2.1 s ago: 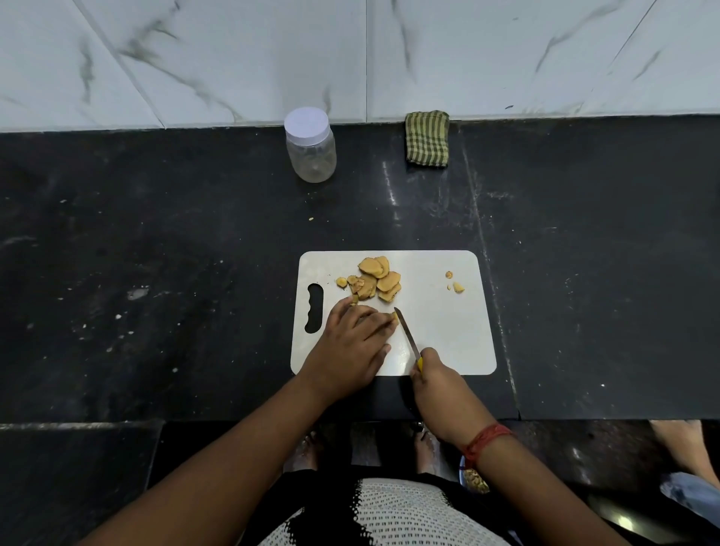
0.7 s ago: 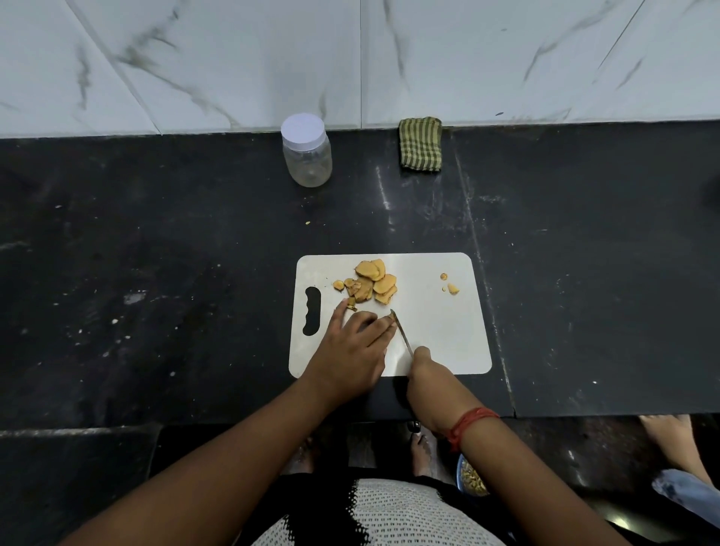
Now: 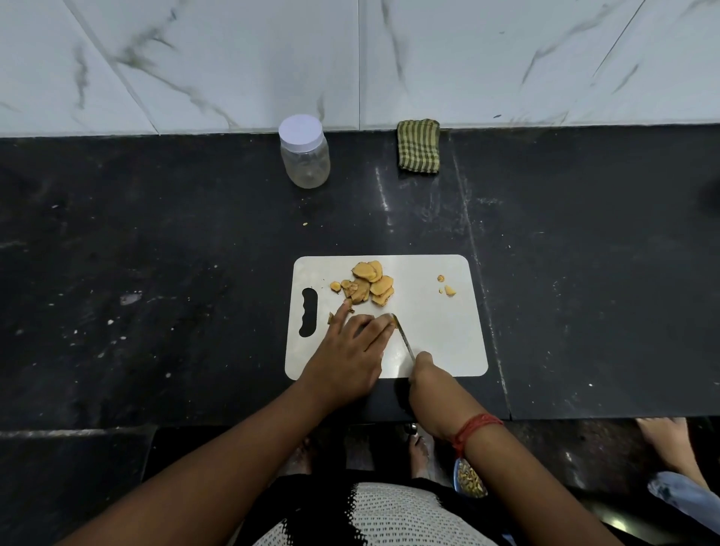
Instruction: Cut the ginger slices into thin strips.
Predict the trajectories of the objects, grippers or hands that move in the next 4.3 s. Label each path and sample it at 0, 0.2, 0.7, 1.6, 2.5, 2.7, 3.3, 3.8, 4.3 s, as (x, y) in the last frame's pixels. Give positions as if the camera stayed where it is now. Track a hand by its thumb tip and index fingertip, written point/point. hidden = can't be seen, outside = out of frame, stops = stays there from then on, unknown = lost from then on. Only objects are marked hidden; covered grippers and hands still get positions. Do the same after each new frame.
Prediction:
yellow-handled knife: (409, 349) (410, 349) (411, 349) (418, 349) (421, 348) (418, 347) (413, 351) (425, 343) (421, 350)
right hand: (422, 384)/(415, 375) (423, 384)/(415, 378) (425, 383)/(418, 372) (420, 373)/(422, 379) (426, 377)/(425, 377) (430, 382)/(423, 375) (424, 385)/(419, 381) (413, 368)/(417, 376) (425, 380)/(426, 379)

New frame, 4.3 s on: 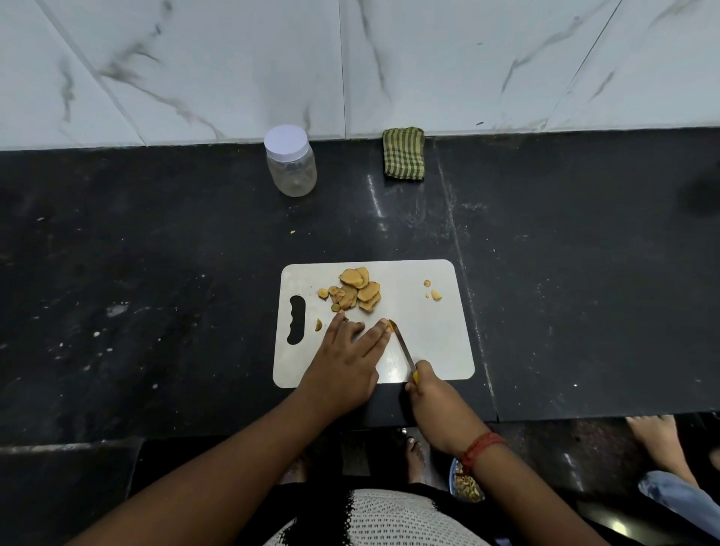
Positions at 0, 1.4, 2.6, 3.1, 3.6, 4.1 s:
yellow-handled knife: (407, 355) (411, 358) (415, 364) (438, 347) (419, 349) (426, 332)
left hand: (369, 367)/(382, 331) (388, 335)/(389, 321) (388, 333)/(384, 327) (390, 334)/(384, 333) (383, 332)/(378, 327) (387, 324)/(375, 331)
right hand: (412, 384)/(412, 384) (422, 392)/(417, 388) (432, 408)/(424, 389) (436, 372)/(443, 378) (427, 370)/(431, 377) (427, 353)/(433, 361)

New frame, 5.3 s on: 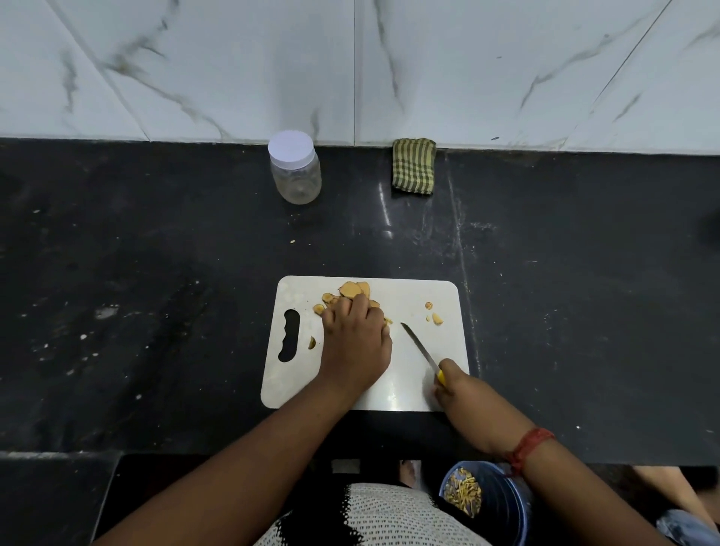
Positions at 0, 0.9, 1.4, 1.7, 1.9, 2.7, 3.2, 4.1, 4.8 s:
yellow-handled knife: (429, 358) (416, 359) (391, 350) (379, 359) (368, 364) (342, 367) (345, 372) (356, 394) (436, 358)
small ginger sliver: (312, 343) hidden hidden (320, 343) (322, 342) (324, 344) (326, 343) (325, 349) hidden
left hand: (383, 327)/(372, 324) (311, 342)/(306, 343) (323, 343)/(326, 337) (316, 346)/(316, 336) (317, 344)/(320, 340) (324, 342)/(322, 344) (324, 346)/(320, 348) (322, 347)/(321, 348) (384, 333)/(383, 332)
right hand: (435, 383)/(444, 386) (423, 388)/(424, 387) (390, 376)/(396, 378) (381, 386)/(388, 389) (369, 390)/(374, 391) (346, 392)/(346, 392) (358, 402)/(349, 386) (361, 420)/(359, 400) (427, 384)/(435, 399)

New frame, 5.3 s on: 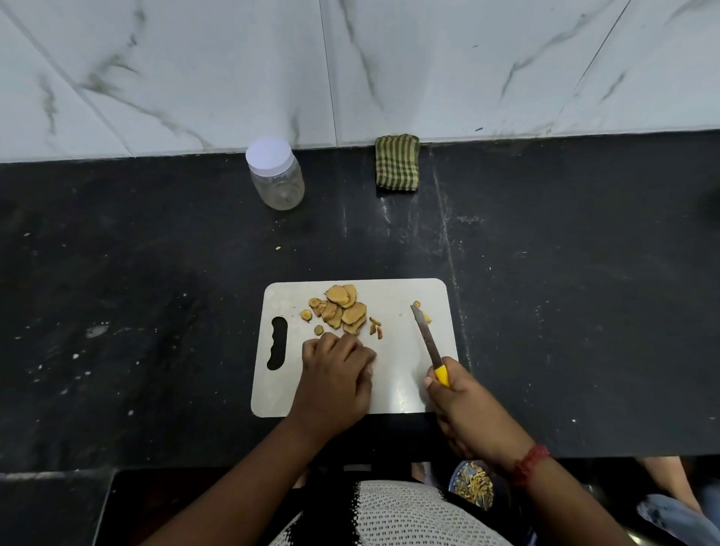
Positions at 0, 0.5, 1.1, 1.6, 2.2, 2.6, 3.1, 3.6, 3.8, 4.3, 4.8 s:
yellow-handled knife: (433, 349) (435, 350) (432, 348) (411, 368) (411, 369) (405, 343) (403, 342) (397, 338) (395, 340) (413, 342) (392, 342)
left hand: (366, 368)/(370, 360) (374, 341)/(383, 339) (371, 328)/(365, 329) (373, 336)/(365, 329) (346, 341)/(341, 330) (333, 337)/(329, 322) (356, 316)/(350, 306) (333, 345)/(334, 348) (346, 345)/(338, 352) (362, 325)/(356, 331) (315, 333)/(313, 329)
right hand: (424, 377)/(435, 389) (428, 380)/(440, 393) (425, 377)/(436, 391) (420, 396)/(421, 399) (418, 397)/(422, 402) (409, 369)/(414, 376) (405, 368)/(409, 377) (397, 362)/(403, 373) (394, 363)/(401, 373) (410, 368)/(417, 378) (391, 367)/(397, 375)

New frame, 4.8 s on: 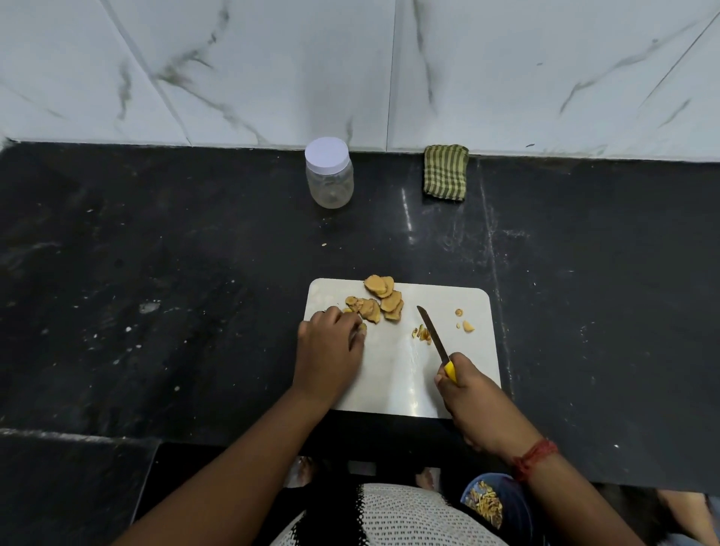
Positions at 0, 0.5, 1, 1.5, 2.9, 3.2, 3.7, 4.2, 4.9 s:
yellow-handled knife: (440, 346) (438, 352) (407, 370) (401, 372) (398, 373) (396, 376) (417, 392) (457, 369) (463, 354)
left hand: (357, 330)/(355, 327) (373, 345)/(372, 340) (377, 339)/(378, 337) (378, 338)/(377, 340) (376, 340)/(376, 342) (374, 341)/(373, 345) (374, 342)/(375, 343) (401, 328)/(402, 327) (403, 332)/(398, 325)
right hand: (438, 370)/(443, 379) (438, 378)/(443, 387) (408, 393)/(413, 398) (412, 402)/(406, 396) (411, 404)/(403, 386) (409, 407)/(401, 390) (415, 419)/(411, 401) (451, 396)/(461, 409) (455, 383)/(463, 396)

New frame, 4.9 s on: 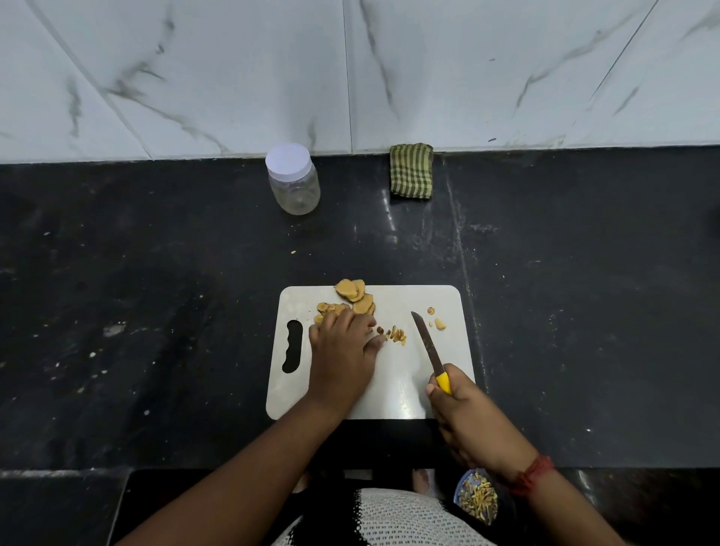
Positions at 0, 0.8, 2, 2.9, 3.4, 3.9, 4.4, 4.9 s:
yellow-handled knife: (433, 353) (425, 355) (445, 348) (482, 339) (486, 335) (465, 332) (419, 325) (398, 345)
small round ginger slice: (318, 319) (318, 319) (318, 319) (318, 319) (318, 319) (324, 324) (330, 330) (336, 336)
left hand: (377, 334)/(371, 328) (378, 331)/(378, 324) (388, 325)/(386, 322) (433, 308)/(431, 305) (420, 316)/(436, 306) (370, 309)/(380, 302) (319, 323)/(315, 327) (331, 353)/(329, 340)
right hand: (427, 383)/(436, 396) (419, 385)/(428, 398) (436, 378)/(446, 393) (469, 363)/(473, 378) (472, 359)/(478, 374) (453, 357)/(458, 373) (411, 350)/(416, 367) (393, 370)/(398, 383)

